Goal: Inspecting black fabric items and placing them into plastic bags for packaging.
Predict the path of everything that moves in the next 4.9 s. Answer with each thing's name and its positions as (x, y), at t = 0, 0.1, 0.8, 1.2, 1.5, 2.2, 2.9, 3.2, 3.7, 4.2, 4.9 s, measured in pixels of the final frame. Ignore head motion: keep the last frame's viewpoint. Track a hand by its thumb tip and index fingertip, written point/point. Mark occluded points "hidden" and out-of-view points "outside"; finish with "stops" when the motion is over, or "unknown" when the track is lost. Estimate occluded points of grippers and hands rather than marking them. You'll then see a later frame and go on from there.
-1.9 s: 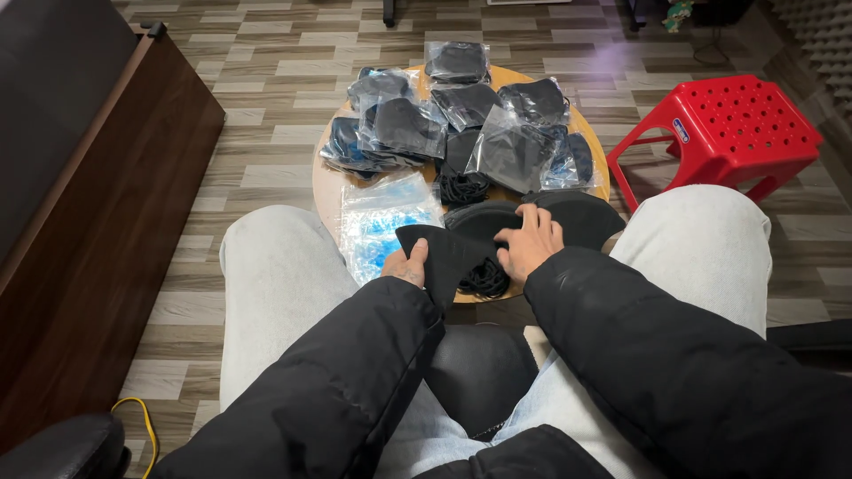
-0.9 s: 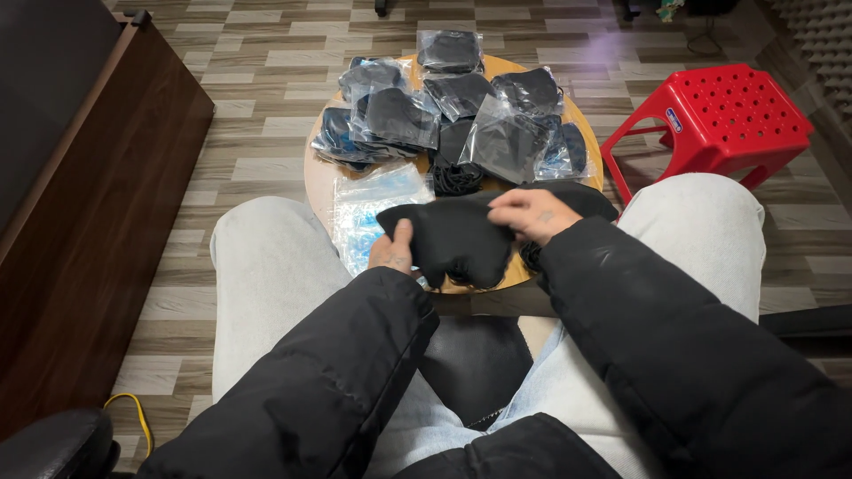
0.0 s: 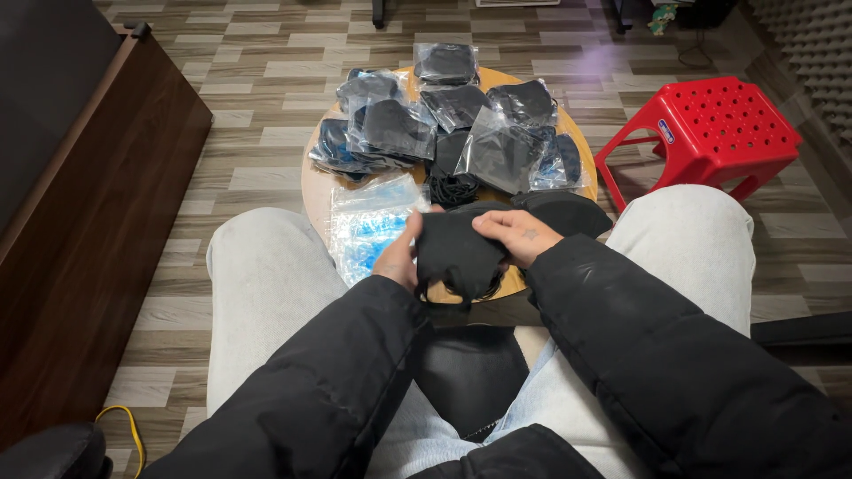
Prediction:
stack of black fabric masks: (457, 250) (458, 245) (446, 255) (433, 256) (436, 257) (433, 255) (440, 257) (451, 257) (456, 249) (457, 247) (428, 256)
black fabric mask: hidden hidden hidden (473, 227) (473, 227) (478, 231) (460, 253) (463, 253) hidden hidden hidden
left hand: (425, 198)/(428, 212) (411, 202)/(427, 204) (433, 238)/(426, 251) (416, 239)/(402, 251) (425, 238)/(408, 249) (419, 236)/(407, 247) (437, 237)/(433, 244) (451, 215)/(442, 228) (440, 193)/(444, 206) (408, 195)/(435, 198) (417, 240)/(403, 246)
right hand: (473, 221)/(470, 232) (476, 218)/(472, 230) (468, 223)/(467, 239) (483, 260)/(485, 253) (481, 260)/(483, 254) (512, 226)/(506, 209) (475, 244)/(481, 236) (471, 241)/(480, 237) (472, 220)/(468, 230) (466, 220)/(463, 237) (477, 240)/(482, 251)

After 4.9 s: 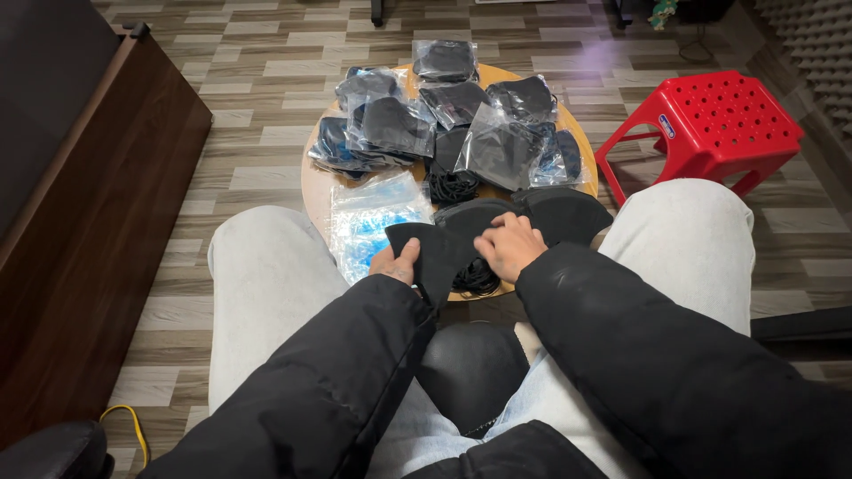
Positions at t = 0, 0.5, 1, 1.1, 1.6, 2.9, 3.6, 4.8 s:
stack of black fabric masks: (429, 255) (435, 257) (434, 258) (432, 257) (424, 253) (456, 244) (453, 250) (435, 252)
black fabric mask: (467, 225) (467, 225) (478, 227) (478, 227) (448, 259) hidden hidden hidden
left hand: (418, 239)/(404, 246) (420, 239)/(402, 246) (415, 239)/(398, 246) (420, 237)/(401, 245) (408, 237)/(405, 239) (416, 199)/(442, 198) (454, 232)/(447, 243) (421, 238)/(406, 240)
right hand: (478, 238)/(484, 250) (481, 249)/(485, 249) (504, 226)/(507, 218) (508, 220)/(507, 214) (465, 243)/(464, 234) (466, 218)/(461, 229) (461, 216)/(461, 231) (497, 232)/(501, 217)

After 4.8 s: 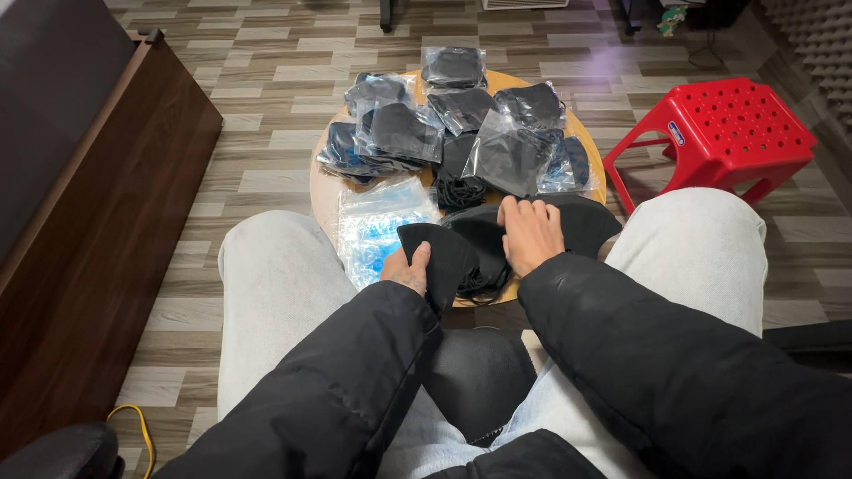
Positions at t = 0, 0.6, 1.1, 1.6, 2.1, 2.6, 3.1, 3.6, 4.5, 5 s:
stack of black fabric masks: (442, 257) (414, 242) (443, 251) (457, 256) (464, 246) (464, 249) (440, 254) stops
black fabric mask: (479, 230) (490, 245) (463, 254) (470, 253) hidden hidden hidden hidden hidden hidden
left hand: (428, 243)/(413, 244) (397, 231)/(386, 236) (437, 233)/(438, 237) (440, 223)/(433, 241) (416, 205)/(441, 198) (436, 217)/(447, 217) (432, 244)/(420, 251) (447, 244)/(431, 252) (436, 244)/(420, 252) (435, 242)/(420, 249)
right hand: (505, 237)/(508, 222) (530, 215)/(526, 216) (477, 236)/(487, 234) (477, 228)/(485, 223) (473, 219)/(472, 234) (471, 220)/(473, 232) (493, 255)/(494, 255) (497, 262)/(491, 255) (513, 220)/(512, 212) (512, 227)/(515, 214)

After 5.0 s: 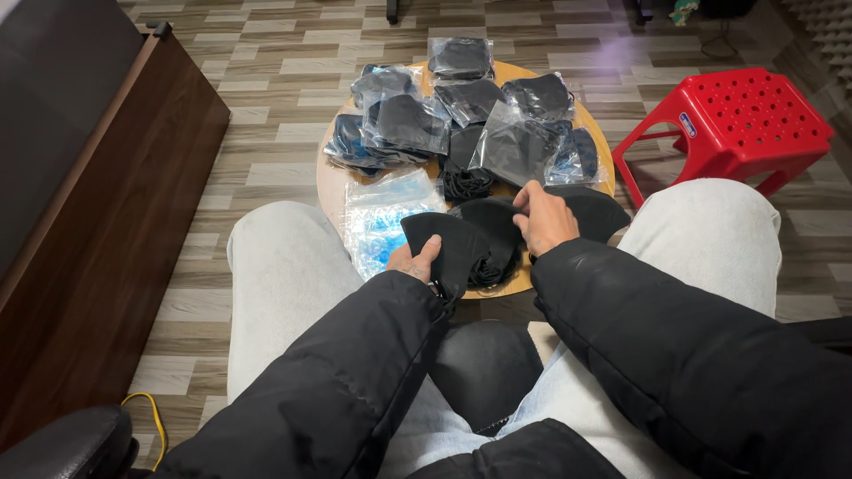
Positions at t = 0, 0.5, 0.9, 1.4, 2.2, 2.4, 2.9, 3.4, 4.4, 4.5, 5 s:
stack of black fabric masks: (449, 246) (421, 233) (427, 229) (457, 236) (471, 239) (470, 241) (464, 248) (447, 251) (452, 253) (451, 253) (435, 239)
black fabric mask: (491, 224) (504, 229) (470, 245) (471, 238) hidden hidden hidden hidden hidden hidden hidden
black fabric mask: hidden hidden hidden hidden hidden hidden hidden (486, 223) (488, 223) (488, 222) (507, 225)
left hand: (440, 235)/(425, 243) (410, 223)/(400, 231) (432, 220)/(423, 234) (451, 205)/(450, 237) (418, 196)/(435, 189) (418, 198)/(435, 195) (452, 237)/(441, 242) (435, 235)/(423, 242) (442, 241)/(429, 246) (442, 240)/(428, 245) (419, 229)/(411, 237)
right hand: (519, 220)/(521, 208) (534, 203)/(533, 200) (489, 223)/(493, 219) (486, 216)/(496, 220) (484, 206)/(478, 223) (480, 211)/(476, 226) (477, 217)/(474, 230) (501, 257)/(500, 252) (509, 245)/(511, 239) (513, 237)/(511, 238) (543, 199)/(537, 191)

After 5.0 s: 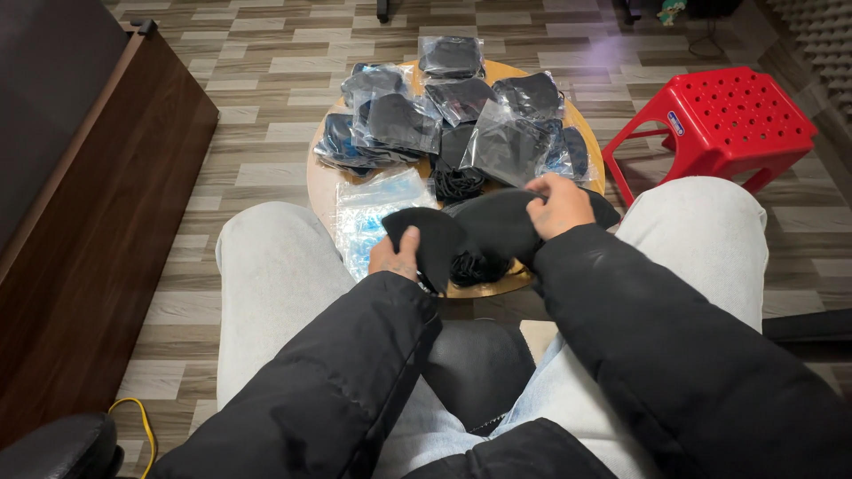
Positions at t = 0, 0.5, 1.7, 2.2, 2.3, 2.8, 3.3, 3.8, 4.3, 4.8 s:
stack of black fabric masks: (427, 238) (441, 240) (465, 239) (464, 242) (463, 241) (464, 242) (434, 243) stops
black fabric mask: (499, 224) (461, 251) hidden hidden hidden hidden hidden hidden hidden hidden
left hand: (411, 229)/(403, 237) (439, 226)/(438, 228) (418, 196)/(435, 186) (410, 193)/(437, 191) (408, 191)/(436, 188) (451, 203)/(460, 214) (419, 230)/(401, 234) (431, 232)/(409, 235) (423, 231)/(403, 233) (431, 233)/(408, 236)
right hand: (534, 198)/(528, 190) (478, 230)/(482, 219) (472, 206)/(469, 220) (469, 210)/(472, 230) (471, 207)/(475, 226) (468, 204)/(471, 222) (487, 247)/(492, 243) (487, 245)/(490, 240) (487, 255)/(492, 245) (494, 240)/(502, 242)

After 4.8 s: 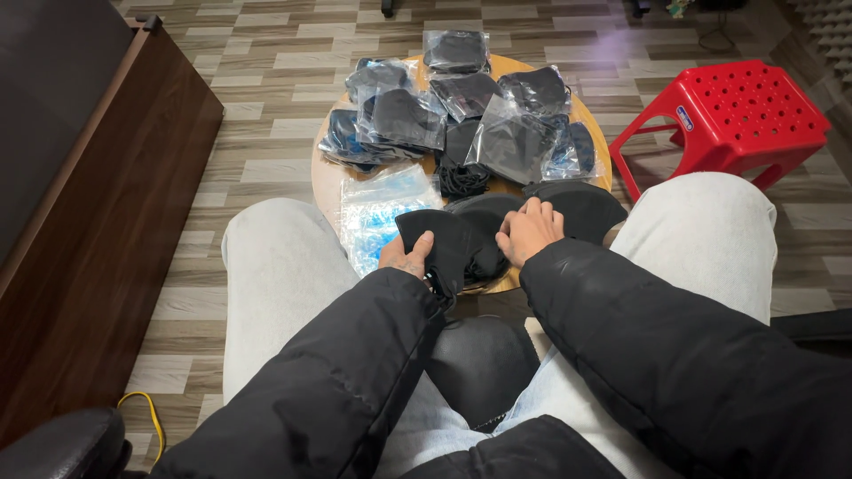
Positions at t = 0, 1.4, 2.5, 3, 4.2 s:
stack of black fabric masks: (442, 243) (456, 239) (467, 237) (459, 238) (441, 246)
black fabric mask: (485, 220) (472, 237) hidden hidden hidden
left hand: (436, 230)/(412, 232) (446, 206)/(435, 233) (422, 188)/(451, 187) (436, 224)/(426, 231) (426, 227)/(405, 232)
right hand: (500, 237)/(508, 238) (494, 230)/(498, 227) (477, 207)/(468, 223) (477, 204)/(478, 222) (514, 223)/(504, 228)

